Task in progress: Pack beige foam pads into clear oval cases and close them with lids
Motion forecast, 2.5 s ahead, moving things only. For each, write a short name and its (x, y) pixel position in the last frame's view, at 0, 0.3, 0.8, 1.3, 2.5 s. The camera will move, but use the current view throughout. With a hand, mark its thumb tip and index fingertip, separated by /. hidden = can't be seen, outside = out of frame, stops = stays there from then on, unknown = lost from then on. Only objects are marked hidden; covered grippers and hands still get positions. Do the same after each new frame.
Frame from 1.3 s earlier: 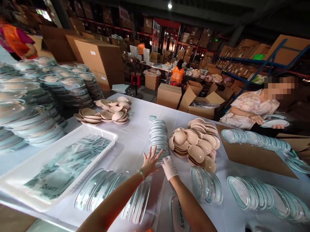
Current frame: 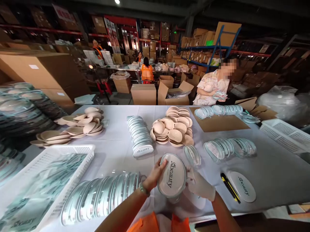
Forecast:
clear oval Sbeauty case: (171, 175) (171, 177) (155, 161) (142, 149) (137, 150)
clear oval Sbeauty case: (191, 157) (191, 157) (191, 157) (191, 157) (155, 161)
left hand: (167, 158)/(170, 159) (162, 161)/(163, 155) (147, 164)/(145, 151) (143, 155)/(144, 144) (143, 155)/(141, 151)

